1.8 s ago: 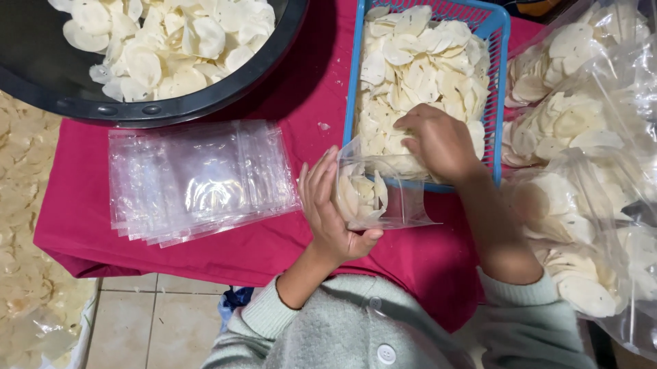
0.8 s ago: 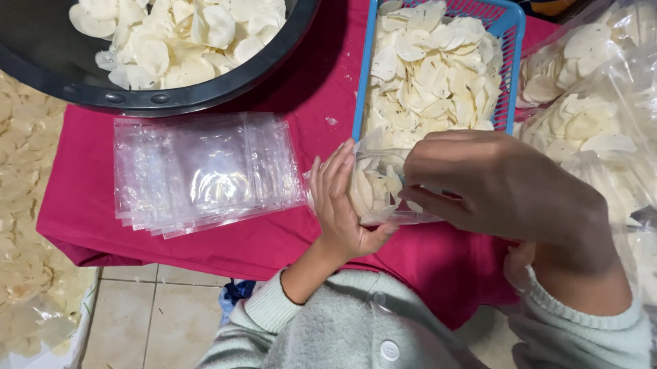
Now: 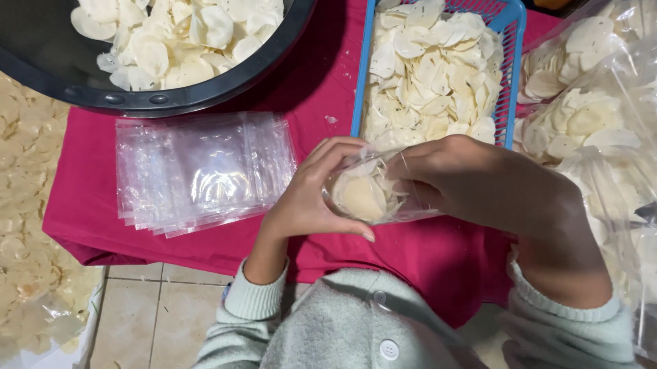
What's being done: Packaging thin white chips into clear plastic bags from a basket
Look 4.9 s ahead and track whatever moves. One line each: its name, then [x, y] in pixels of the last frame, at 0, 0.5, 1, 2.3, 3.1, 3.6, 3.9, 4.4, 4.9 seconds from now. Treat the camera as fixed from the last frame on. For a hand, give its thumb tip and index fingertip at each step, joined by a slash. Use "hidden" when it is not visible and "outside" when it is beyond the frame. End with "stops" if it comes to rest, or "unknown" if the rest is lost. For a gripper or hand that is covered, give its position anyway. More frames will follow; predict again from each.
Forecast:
clear zip bag filled with chips: [370, 191] [395, 190] [397, 197] [419, 206] [418, 201] [414, 207] [415, 207] stops
left hand: [376, 240]/[364, 148] [415, 221]/[391, 152] [409, 223]/[404, 167] [432, 193]/[427, 184] [424, 190]/[420, 184] [421, 198]/[418, 189] [422, 204]/[420, 194] [432, 209]/[432, 203] [427, 205]/[429, 198]
right hand: [424, 201]/[429, 197] [434, 215]/[435, 204] [421, 217]/[433, 215] [455, 190]/[462, 177] [467, 189]/[475, 190] [450, 193]/[494, 167] [446, 198]/[487, 174] [433, 200]/[476, 177] [433, 200]/[480, 174]

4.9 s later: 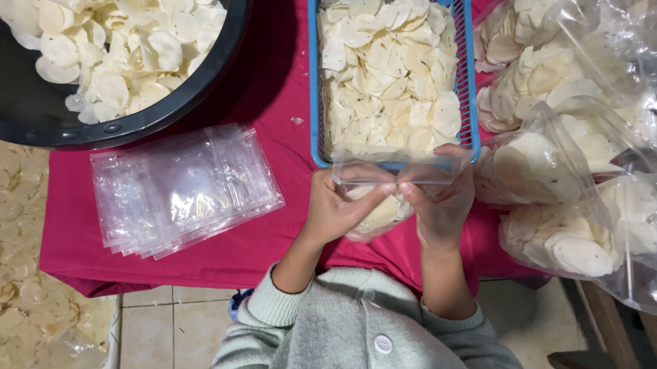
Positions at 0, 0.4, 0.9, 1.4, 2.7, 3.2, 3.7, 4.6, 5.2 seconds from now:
clear zip bag filled with chips: [384, 197] [389, 195] [389, 196] [388, 197] hidden hidden outside stops
empty clear zip bag: hidden hidden hidden hidden hidden hidden hidden [218, 184] [278, 219]
left hand: [387, 190]/[389, 183] [359, 172]/[359, 175] [384, 184]/[362, 177] [403, 191]/[369, 180] [331, 143]/[316, 132] [331, 140]/[318, 130] [305, 143]/[293, 134] [261, 205]/[268, 189] [349, 257]/[344, 252]

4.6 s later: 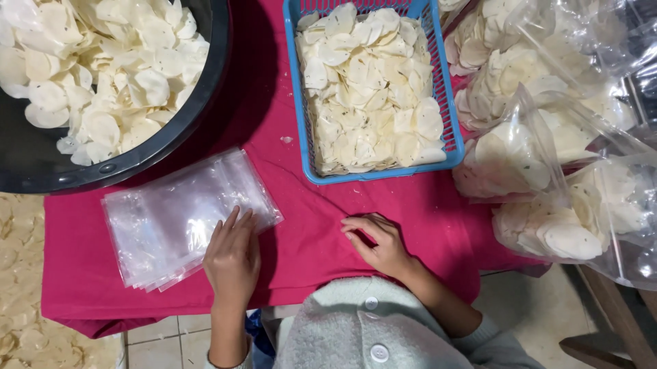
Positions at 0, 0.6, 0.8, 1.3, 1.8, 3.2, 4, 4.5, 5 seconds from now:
empty clear zip bag: [205, 220] [269, 249] [267, 255] [283, 254] [301, 228] [394, 142] [448, 173] [387, 235] [383, 242]
left hand: [251, 235]/[256, 219] [342, 279]/[337, 274] [330, 270]/[316, 281] [337, 275]/[319, 293] [351, 274]/[343, 284] [390, 225]/[386, 196] [444, 289]/[409, 225] [335, 204]/[339, 194] [328, 247]/[348, 178]
right hand: [349, 235]/[346, 222] [336, 234]/[320, 230] [334, 258]/[327, 256] [333, 293]/[342, 286] [352, 265]/[358, 251] [398, 231]/[392, 194] [433, 160]/[427, 100] [377, 246]/[365, 188] [352, 262]/[357, 201]

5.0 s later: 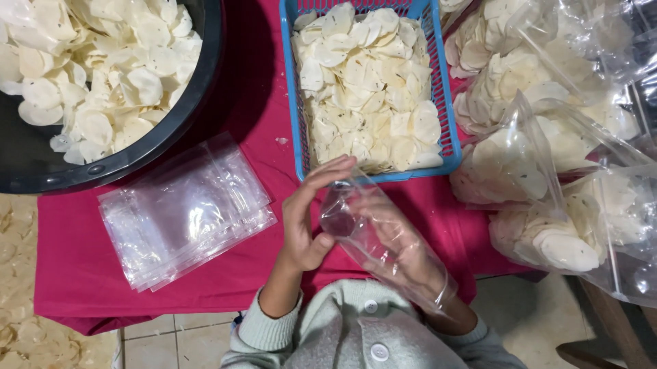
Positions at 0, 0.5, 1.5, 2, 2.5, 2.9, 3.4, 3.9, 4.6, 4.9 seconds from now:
empty clear zip bag: [384, 240] [390, 257] [379, 271] [369, 264] [391, 252] [331, 213] [317, 158] [336, 118] [326, 106] [320, 109]
left hand: [328, 244]/[349, 176] [374, 264]/[386, 186] [364, 278]/[382, 213] [335, 273]/[354, 208] [362, 296]/[352, 203] [383, 286]/[436, 210] [381, 239]/[380, 118] [370, 171]/[317, 49] [352, 151]/[300, 51] [354, 161]/[300, 60]
right hand: [353, 260]/[359, 199] [353, 260]/[358, 214] [339, 275]/[336, 240] [349, 272]/[335, 244] [403, 284]/[388, 221] [380, 267]/[365, 231] [426, 214]/[411, 193] [365, 138]/[356, 99] [367, 100]/[370, 67] [358, 98]/[343, 88]

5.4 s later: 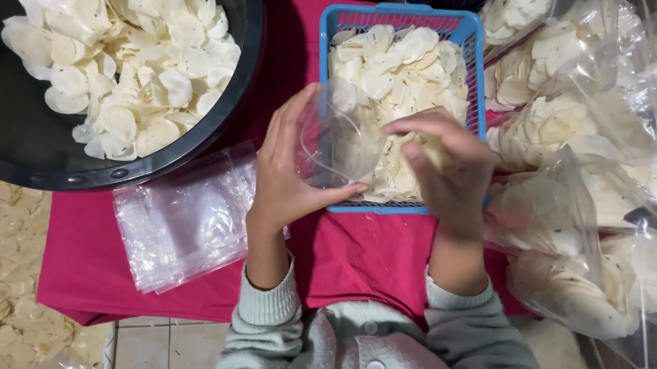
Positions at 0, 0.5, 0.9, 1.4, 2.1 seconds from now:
empty clear zip bag: [339, 135] [312, 131] [320, 140] [332, 149] [335, 144]
left hand: [369, 188]/[314, 91] [350, 198]/[290, 93] [357, 205]/[303, 101] [366, 200]/[301, 109] [372, 203]/[301, 106]
right hand: [398, 152]/[393, 129] [378, 150]/[376, 131] [358, 167]/[353, 154] [396, 132]/[400, 119] [417, 143]/[422, 123]

